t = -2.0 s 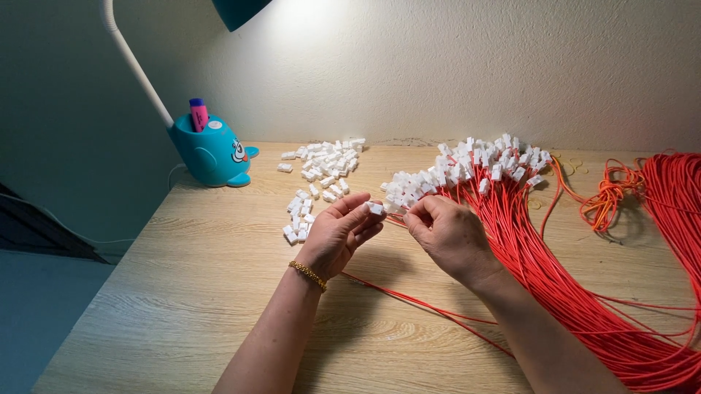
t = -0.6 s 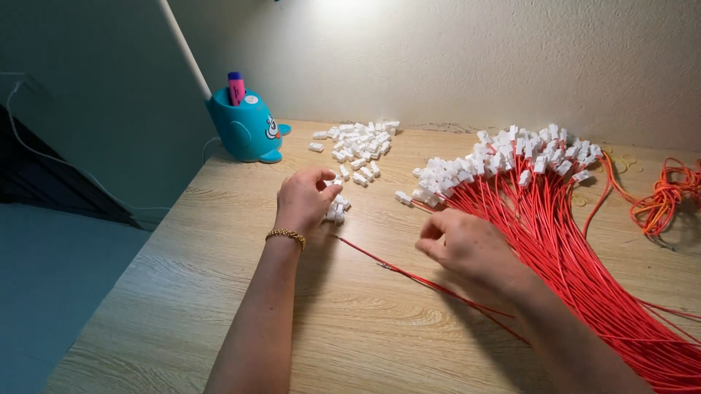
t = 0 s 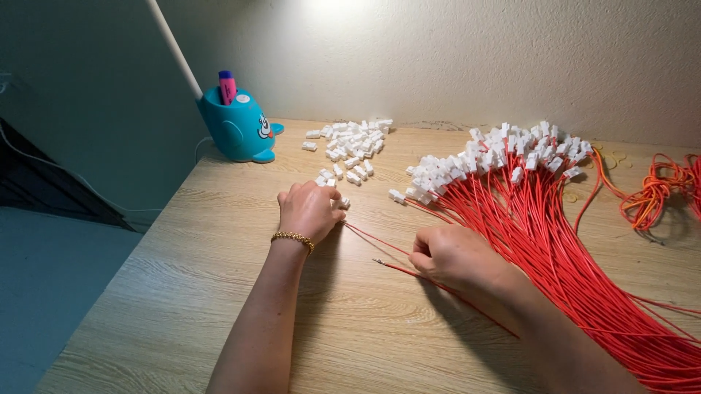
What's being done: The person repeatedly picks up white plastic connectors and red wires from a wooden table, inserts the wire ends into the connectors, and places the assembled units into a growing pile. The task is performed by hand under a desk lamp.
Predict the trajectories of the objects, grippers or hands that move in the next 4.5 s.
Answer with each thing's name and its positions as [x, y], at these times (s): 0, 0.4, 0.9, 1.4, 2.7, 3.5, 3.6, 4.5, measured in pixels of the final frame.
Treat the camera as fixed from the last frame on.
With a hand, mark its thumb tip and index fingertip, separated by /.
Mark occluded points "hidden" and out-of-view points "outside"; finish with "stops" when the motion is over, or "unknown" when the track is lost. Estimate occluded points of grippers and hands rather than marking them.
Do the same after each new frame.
red wire with metal terminal: [401, 251] [419, 217] [433, 193] [427, 199] [416, 189] [434, 187] stops
white plastic connector: hidden hidden [367, 172] hidden [395, 196] [416, 193] [415, 194] [427, 197]
left hand: [343, 215]/[338, 199] [343, 202]/[345, 193] [370, 171]/[372, 172] [403, 186]/[404, 190] [402, 207]/[402, 166] [390, 177]/[409, 182] [399, 178]/[416, 183] [433, 204]/[443, 194]
right hand: [413, 258]/[425, 262] [446, 222]/[434, 220] [454, 201]/[450, 199] [437, 210]/[436, 203] [420, 202]/[419, 199] [425, 201]/[430, 191] [423, 201]/[428, 192] [432, 194]/[433, 186]

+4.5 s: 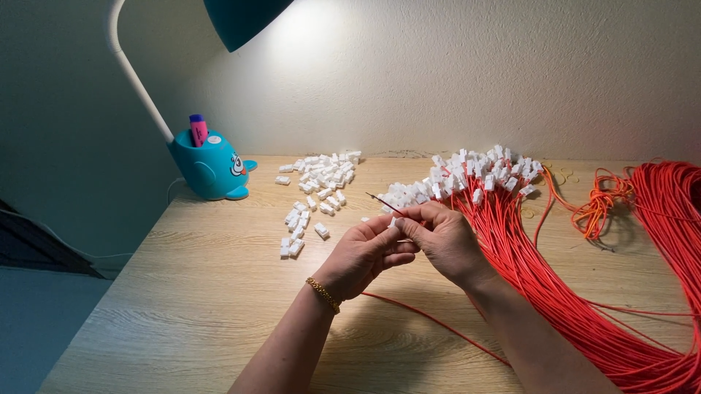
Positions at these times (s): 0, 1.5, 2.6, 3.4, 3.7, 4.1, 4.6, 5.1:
red wire with metal terminal: [396, 211] [397, 217] [403, 220] [400, 220] [400, 225] [402, 222] [408, 219] hidden
white plastic connector: [393, 222] [370, 217] [379, 223] [378, 221] [384, 224] [387, 222] [388, 219] hidden
red wire with metal terminal: [440, 323] [440, 323] [440, 323] [440, 323] [440, 323] [440, 323] [440, 323] [417, 313]
left hand: [399, 228]/[408, 218] [364, 217]/[367, 210] [370, 224]/[372, 210] [371, 222]/[369, 206] [375, 224]/[374, 207] [378, 224]/[381, 212] [368, 214]/[367, 197] [325, 233]/[319, 219]
right hand: [397, 219]/[398, 211] [409, 221]/[406, 224] [412, 226]/[414, 227] [409, 233]/[410, 231] [409, 231]/[412, 229] [407, 228]/[409, 227] [416, 217]/[415, 216] [379, 299]/[388, 289]

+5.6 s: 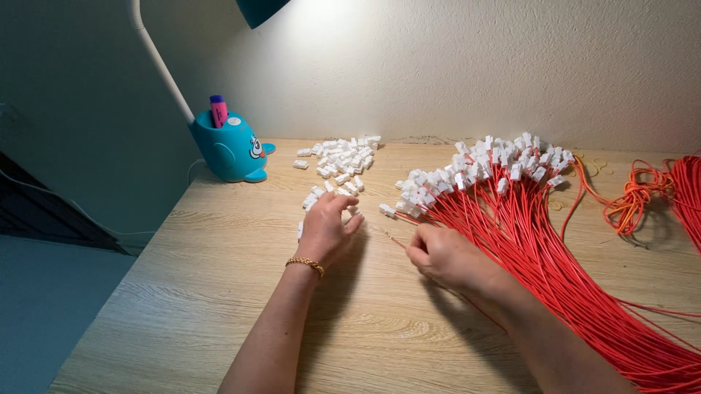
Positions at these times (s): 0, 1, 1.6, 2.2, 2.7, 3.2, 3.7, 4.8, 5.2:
red wire with metal terminal: [438, 274] [422, 213] [426, 214] [424, 217] [421, 219] [420, 220] [424, 219] [420, 224] [418, 224]
white plastic connector: [353, 210] [388, 209] [397, 218] [400, 220] [402, 220] [401, 221] [397, 219] [404, 223] [405, 222]
left hand: [361, 219]/[355, 203] [392, 220]/[391, 195] [391, 220]/[395, 202] [394, 221]/[394, 204] [395, 221]/[395, 204] [394, 220]/[394, 203] [392, 220]/[395, 202] [398, 224]/[398, 206] [399, 220]/[397, 204]
right hand: [409, 255]/[417, 257] [431, 221]/[427, 215] [439, 216]/[437, 212] [435, 219]/[433, 216] [431, 220]/[431, 221] [427, 221]/[430, 222] [435, 221]/[435, 223] [427, 227]/[430, 230] [424, 227]/[426, 228]

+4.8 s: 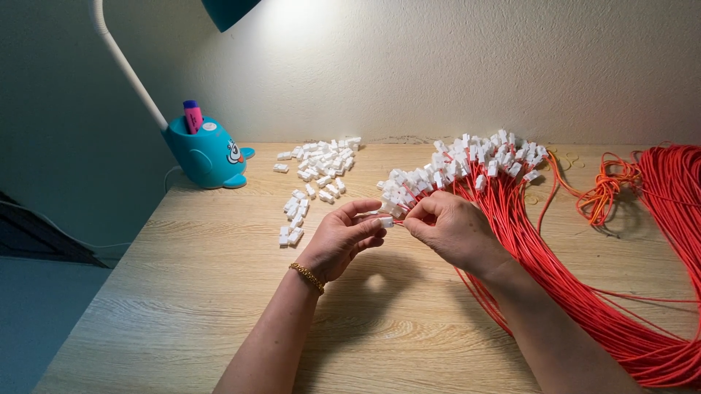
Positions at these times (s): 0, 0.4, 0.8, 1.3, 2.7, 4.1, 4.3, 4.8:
bundle of red wires with white connectors: [509, 220] [509, 220] [509, 220] [509, 220] [494, 207] [439, 335] [443, 338] [451, 342]
small cluster of white connectors: [295, 219] [295, 219] [295, 219] [301, 206] [327, 158] [314, 180] stops
single red wire with white connector: hidden hidden hidden hidden hidden [498, 249] [499, 253] [477, 256]
left hand: [379, 223]/[379, 205] [380, 219]/[378, 203] [296, 190]/[293, 177] [323, 219]/[296, 193] [361, 168]/[339, 150] [395, 245]/[394, 234] [381, 259]/[382, 249] [366, 265]/[369, 249]
right hand: [407, 225]/[410, 227] [404, 225]/[406, 226] [445, 201]/[450, 187] [418, 222]/[422, 203] [444, 230]/[472, 203] [448, 376]/[423, 351] [475, 268]/[494, 240] [475, 251]/[479, 264]

